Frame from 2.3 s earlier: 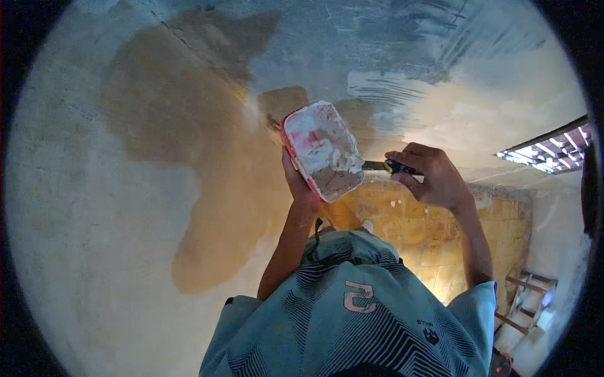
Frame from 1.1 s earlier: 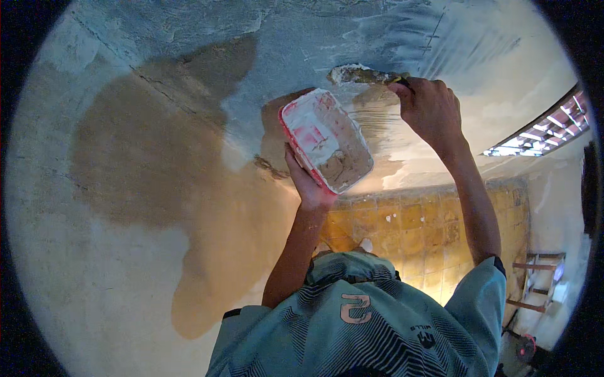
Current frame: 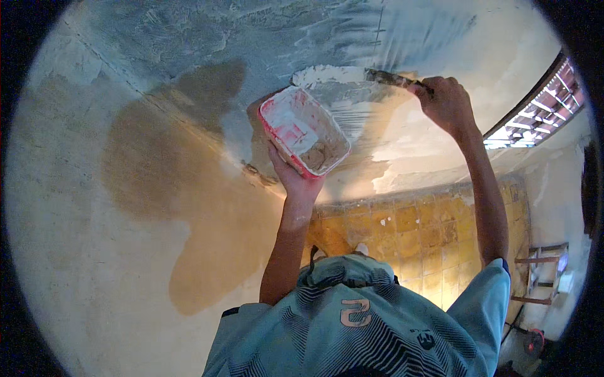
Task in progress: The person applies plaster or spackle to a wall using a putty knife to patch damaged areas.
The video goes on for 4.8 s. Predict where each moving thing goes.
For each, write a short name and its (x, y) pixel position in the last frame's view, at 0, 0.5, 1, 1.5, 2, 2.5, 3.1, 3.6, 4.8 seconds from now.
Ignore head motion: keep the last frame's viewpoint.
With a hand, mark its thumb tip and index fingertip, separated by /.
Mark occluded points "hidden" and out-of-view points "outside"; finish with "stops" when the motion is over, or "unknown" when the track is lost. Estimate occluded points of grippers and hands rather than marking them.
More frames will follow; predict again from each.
red plastic plaster tub: (304, 132) (306, 139) (306, 135) (300, 145) (295, 145) (303, 163) (348, 181) (356, 184) (359, 194)
black-handled putty knife: (406, 83) (340, 79) (368, 69) (341, 79) (364, 73) (366, 163) (405, 181) (431, 187) (424, 171)
left hand: (267, 140)/(293, 118) (272, 147)/(295, 121) (271, 144)/(295, 121) (265, 152)/(288, 129) (260, 154)/(283, 128) (267, 165)/(294, 143) (312, 174)/(343, 158) (326, 180)/(355, 164) (331, 183)/(356, 178)
right hand: (412, 82)/(425, 91) (346, 85)/(359, 91) (370, 72)/(389, 80) (347, 85)/(363, 90) (367, 77)/(382, 86) (371, 160)/(380, 174) (409, 177)/(418, 186) (435, 184)/(444, 191) (428, 165)/(431, 174)

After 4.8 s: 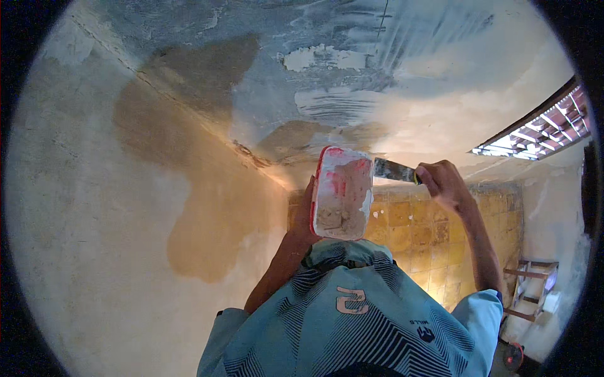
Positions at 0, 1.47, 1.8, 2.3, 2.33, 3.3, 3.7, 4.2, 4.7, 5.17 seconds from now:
red plastic plaster tub: (342, 192) (278, 199) (280, 207) (281, 211) (281, 212) (286, 195) (299, 185) (315, 183) (330, 184) (289, 186)
black-handled putty knife: (413, 175) (373, 72) (408, 88) (413, 80) (417, 83) (395, 106) (351, 185) (406, 174) (412, 177) (368, 158)
left hand: (312, 179)/(341, 175) (248, 196)/(278, 181) (250, 203)/(282, 187) (250, 209)/(279, 191) (249, 208)/(278, 191) (250, 187)/(277, 173) (257, 173)/(288, 161) (275, 166)/(310, 157) (299, 163)/(329, 160) (258, 183)/(282, 168)
right hand: (417, 169)/(421, 178) (372, 75)/(387, 82) (407, 91)/(422, 100) (414, 86)/(425, 93) (413, 86)/(425, 94) (393, 118)/(400, 125) (364, 186)/(362, 179) (410, 167)/(418, 186) (418, 172)/(410, 181) (364, 169)/(364, 146)

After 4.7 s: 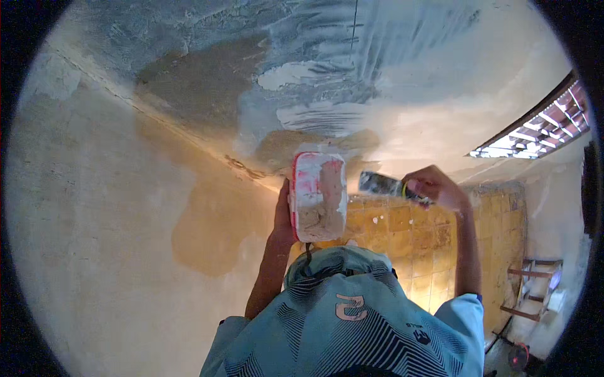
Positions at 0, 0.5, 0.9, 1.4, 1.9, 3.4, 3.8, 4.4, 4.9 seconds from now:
red plastic plaster tub: (319, 197) (278, 200) (244, 210) (232, 227) hidden (235, 226) (251, 203) (300, 207) (304, 200)
black-handled putty knife: (400, 188) (354, 172) (260, 124) (233, 121) (251, 117) (262, 120) (287, 197) (365, 209) (369, 217)
left hand: (287, 178)/(317, 173) (248, 198)/(271, 182) (218, 207)/(238, 190) (209, 225)/(226, 212) unknown
right hand: (406, 184)/(399, 193) (349, 183)/(351, 159) (241, 130)/(293, 90) (223, 128)/(264, 96) (245, 125)/(276, 90) (257, 137)/(274, 90) (302, 212)/(269, 173) (385, 222)/(346, 205) (381, 216)/(354, 214)

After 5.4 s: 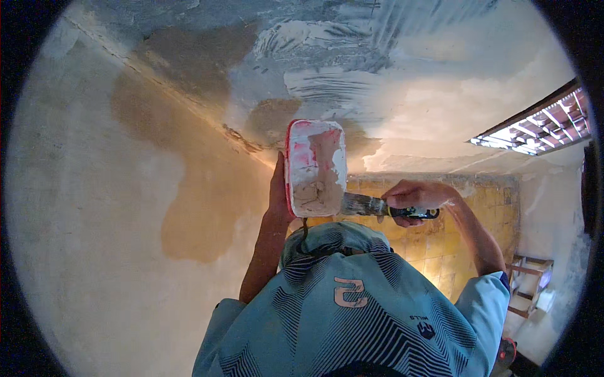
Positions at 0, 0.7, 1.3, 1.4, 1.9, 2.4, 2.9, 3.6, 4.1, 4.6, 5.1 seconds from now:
red plastic plaster tub: (315, 168) (273, 190) (267, 191) (266, 192) (270, 195) (256, 198) (239, 200) (241, 195) (243, 188) (261, 170) (313, 164)
black-handled putty knife: (387, 207) (338, 49) (370, 49) (412, 63) (434, 85) (349, 93) (334, 86) (292, 97) (326, 100) (328, 152) (373, 172)
left hand: (275, 157)/(308, 149) (243, 185)/(269, 171) (236, 186)/(263, 175) (233, 191)/(261, 178) (236, 186)/(271, 173) (233, 195)/(259, 186) (220, 198)/(247, 192) (219, 191)/(248, 186) (222, 185)/(253, 182) (236, 167)/(258, 158) (287, 147)/(317, 151)
right hand: (387, 203)/(385, 221) (354, 68)/(309, 44) (384, 65)/(346, 43) (426, 82)/(393, 55) (436, 102)/(420, 75) (354, 83)/(379, 79) (336, 75)/(373, 73) (289, 100)/(333, 80) (323, 93)/(365, 81) (334, 152)/(324, 137) (390, 194)/(362, 163)

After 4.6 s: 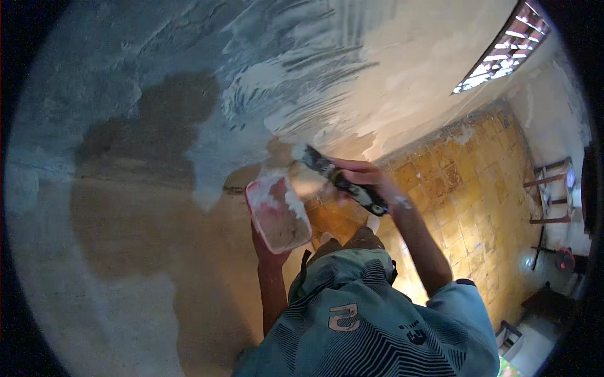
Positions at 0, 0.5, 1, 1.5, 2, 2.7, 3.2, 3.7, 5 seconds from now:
red plastic plaster tub: (278, 214) (325, 189) (345, 181) (289, 195) (268, 206) (268, 209) (264, 209) (265, 210) (253, 211)
black-handled putty knife: (337, 175) (388, 176) (397, 161) (346, 149) (282, 149) (321, 110) (326, 124) (341, 99) (348, 97)
left hand: (253, 222)/(270, 204) (294, 184)/(324, 175) (308, 181)/(338, 165) (261, 203)/(284, 185) (242, 216)/(264, 199) (245, 215)/(267, 202) (245, 216)/(269, 204) (247, 214)/(268, 203) (233, 213)/(259, 201)
right hand: (343, 174)/(326, 161) (410, 188)/(375, 174) (413, 174)/(394, 152) (341, 163)/(333, 122) (278, 161)/(267, 121) (319, 104)/(342, 85) (319, 115)/(349, 90) (334, 96)/(364, 75) (336, 98)/(371, 78)

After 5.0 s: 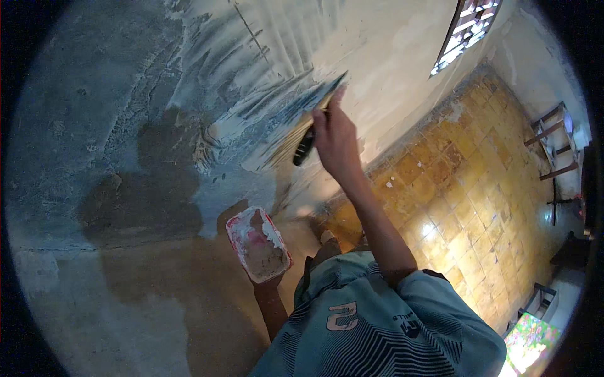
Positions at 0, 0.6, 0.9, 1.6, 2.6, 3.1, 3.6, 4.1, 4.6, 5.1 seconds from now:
red plastic plaster tub: (259, 244) (258, 243) (258, 242) (252, 245) (252, 247) (259, 240) (258, 237) (263, 227) (262, 229) (311, 202)
black-handled putty knife: (319, 120) (305, 141) (290, 164) (300, 141) (306, 129) (325, 97) (291, 147) (344, 87) (288, 178) (366, 185)
left hand: (241, 250)/(262, 234) (244, 248)/(262, 235) (242, 248)/(263, 234) (239, 251)/(259, 236) (237, 252)/(257, 234) (240, 240)/(268, 225) (238, 242)/(263, 226) (241, 231)/(271, 215) (240, 237)/(263, 218) (274, 201)/(301, 184)
right hand: (307, 125)/(337, 93) (294, 138)/(318, 101) (283, 158)/(306, 116) (289, 145)/(310, 110) (303, 123)/(320, 92) (321, 89)/(332, 71) (282, 145)/(302, 98) (342, 81)/(357, 56) (289, 174)/(295, 131) (384, 202)/(347, 183)

